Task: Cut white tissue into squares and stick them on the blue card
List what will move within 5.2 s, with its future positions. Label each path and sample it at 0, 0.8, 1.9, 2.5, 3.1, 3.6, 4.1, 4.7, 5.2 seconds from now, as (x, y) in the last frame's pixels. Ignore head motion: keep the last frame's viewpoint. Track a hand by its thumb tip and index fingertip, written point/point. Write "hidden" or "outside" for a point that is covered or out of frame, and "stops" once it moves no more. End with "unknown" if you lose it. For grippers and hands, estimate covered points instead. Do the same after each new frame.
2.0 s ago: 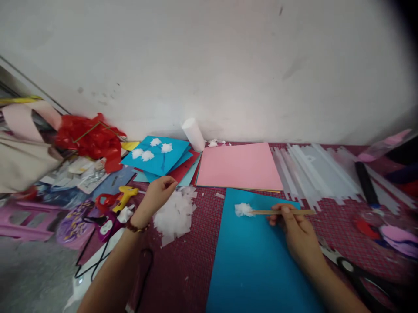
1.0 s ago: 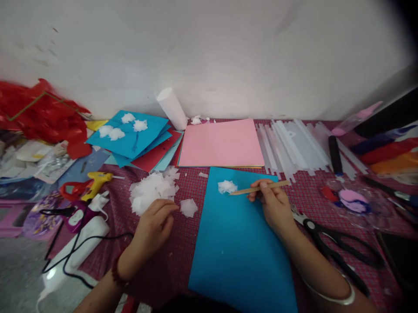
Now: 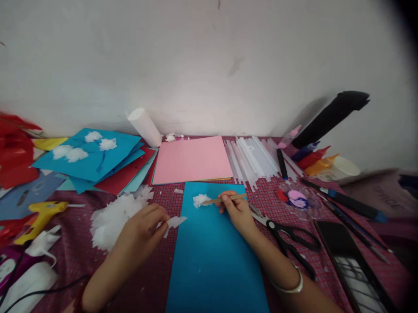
wooden stick: (224, 199) (225, 197) (220, 209) (230, 198) (222, 205) (224, 200) (223, 207) (212, 220) (228, 203)
white tissue square: (176, 222) (199, 209) (186, 211) (186, 211) (189, 206) (201, 216) (199, 209) stops
left hand: (167, 220)/(168, 226) (194, 207)/(200, 202) (187, 195)/(191, 195) (172, 191)/(175, 192) (181, 211)/(182, 214) (190, 213)/(194, 218) (192, 205)/(194, 209) (184, 202)/(193, 201) (184, 199)/(192, 200)
right hand: (223, 195)/(219, 199) (225, 192)/(220, 195) (215, 210)/(208, 211) (231, 191)/(226, 197) (220, 200)/(218, 206) (221, 196)/(218, 200) (221, 204)/(216, 210) (210, 219)/(206, 225) (230, 195)/(226, 201)

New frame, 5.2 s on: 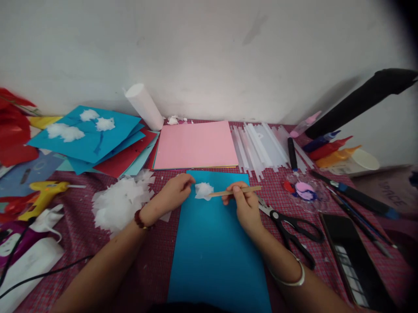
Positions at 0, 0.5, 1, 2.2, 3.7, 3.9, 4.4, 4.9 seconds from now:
white tissue square: (166, 217) (166, 217) (166, 217) (166, 217) (166, 217) (164, 216) (205, 203) (198, 199)
left hand: (186, 186)/(194, 187) (191, 190)/(197, 188) (188, 189)/(196, 189) (200, 181)/(204, 179) (162, 209)/(172, 206) (163, 211)/(161, 214) (199, 206)/(198, 210) (196, 198)/(195, 202)
right hand: (235, 185)/(230, 190) (230, 191)/(226, 200) (223, 199)/(218, 201) (234, 184)/(228, 189) (234, 184)/(228, 188) (236, 183)/(229, 188) (231, 186)/(224, 192) (232, 184)/(226, 188)

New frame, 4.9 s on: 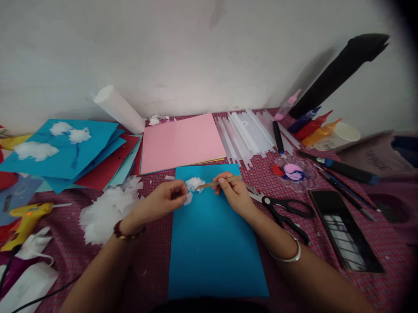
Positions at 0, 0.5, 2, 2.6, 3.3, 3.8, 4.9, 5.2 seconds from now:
wooden stick: (218, 183) (221, 181) (217, 201) (223, 184) (222, 184) (222, 183) (219, 190) (217, 192)
white tissue square: (188, 198) (196, 192) hidden hidden hidden hidden hidden hidden
white tissue square: hidden hidden hidden hidden hidden (165, 194) (196, 194) (196, 192)
left hand: (186, 197)/(186, 201) (189, 190)/(190, 193) (187, 183)/(190, 185) (114, 193)/(120, 195) (112, 207)/(114, 207) (157, 197)/(161, 198) (192, 189)/(193, 189) (192, 188)/(193, 189)
right hand: (219, 178)/(214, 183) (224, 176)/(218, 181) (217, 199)/(212, 206) (223, 178)/(220, 183) (222, 178)/(218, 185) (223, 175)/(217, 182) (218, 187)/(211, 192) (213, 193)/(206, 196)

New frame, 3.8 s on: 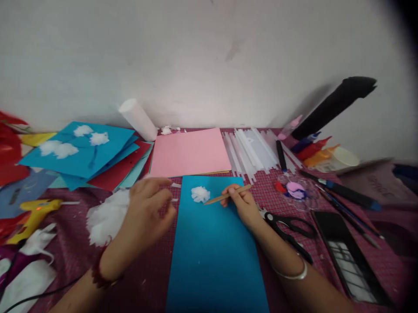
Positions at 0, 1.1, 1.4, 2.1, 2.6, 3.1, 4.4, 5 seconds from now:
wooden stick: (228, 195) (225, 201) (222, 204) (235, 194) (232, 192) (234, 193) (227, 194) (225, 201)
white tissue square: (174, 200) (200, 203) (201, 201) hidden hidden hidden hidden hidden
left hand: (167, 202)/(170, 204) (197, 198)/(198, 199) (197, 197)/(198, 198) (183, 177)/(182, 183) (156, 218)/(160, 225) (129, 190)/(129, 194) (198, 202)/(197, 199) (197, 200)/(196, 197)
right hand: (229, 187)/(223, 194) (224, 198)/(216, 203) (219, 204)/(212, 206) (240, 186)/(232, 193) (234, 185)/(230, 191) (235, 186)/(228, 190) (227, 190)/(222, 192) (222, 198)/(217, 201)

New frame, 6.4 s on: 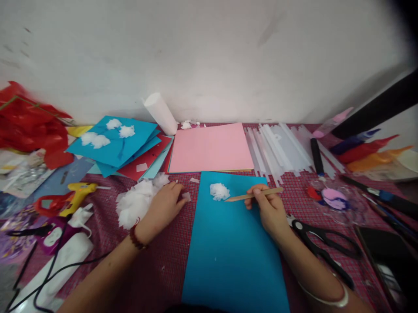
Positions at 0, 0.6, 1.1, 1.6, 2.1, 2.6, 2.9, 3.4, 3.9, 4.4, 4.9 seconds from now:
wooden stick: (254, 195) (247, 192) (256, 194) (247, 202) (252, 206) (251, 196) (251, 196) (244, 199) (243, 196) (248, 199) (242, 206)
white tissue square: (186, 197) (214, 205) (220, 199) (221, 198) hidden hidden hidden hidden hidden hidden hidden
white tissue square: hidden hidden hidden hidden hidden hidden hidden (180, 188) (205, 200) (214, 199) (218, 197)
left hand: (186, 197)/(184, 195) (213, 204)/(206, 209) (215, 197)/(214, 202) (214, 195)/(214, 197) (205, 190)/(206, 192) (164, 196)/(167, 195) (161, 188)/(169, 188) (175, 185)/(174, 186) (202, 197)/(206, 200) (210, 196)/(215, 192) (212, 193)/(213, 192)
right hand: (253, 188)/(248, 193) (246, 188)/(240, 192) (258, 187)/(251, 193) (243, 201)/(237, 205) (247, 203)/(241, 209) (250, 189)/(244, 195) (250, 188)/(244, 195) (244, 193)/(241, 199) (241, 193)/(236, 195) (247, 194)/(241, 197) (236, 205)/(229, 206)

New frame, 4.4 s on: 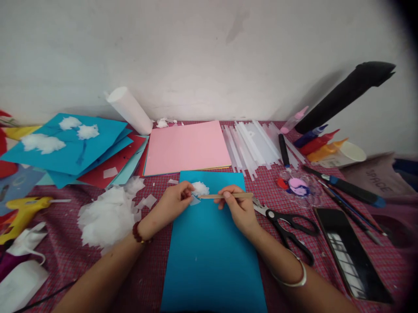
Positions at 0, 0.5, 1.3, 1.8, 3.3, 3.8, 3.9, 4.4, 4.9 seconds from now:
wooden stick: (225, 197) (220, 204) (230, 192) (225, 191) (225, 195) (232, 191) (232, 191) (230, 191) (223, 192)
white tissue square: (150, 201) (150, 201) (153, 200) (176, 205) (196, 197) hidden hidden hidden hidden
white tissue square: hidden hidden hidden hidden hidden hidden hidden (134, 182) (195, 198)
left hand: (191, 197)/(195, 193) (192, 194)/(193, 192) (153, 209)/(153, 205) (172, 201)/(173, 208) (189, 189)/(192, 192) (180, 220)/(183, 217) (158, 210)/(159, 213) (135, 188)/(134, 194) (193, 197)/(194, 200)
right hand: (225, 192)/(220, 196) (215, 203)/(209, 205) (228, 187)/(223, 192) (224, 185)/(220, 192) (222, 192)/(217, 198) (232, 185)/(227, 190) (230, 185)/(226, 191) (229, 185)/(225, 192) (222, 188)/(218, 192)

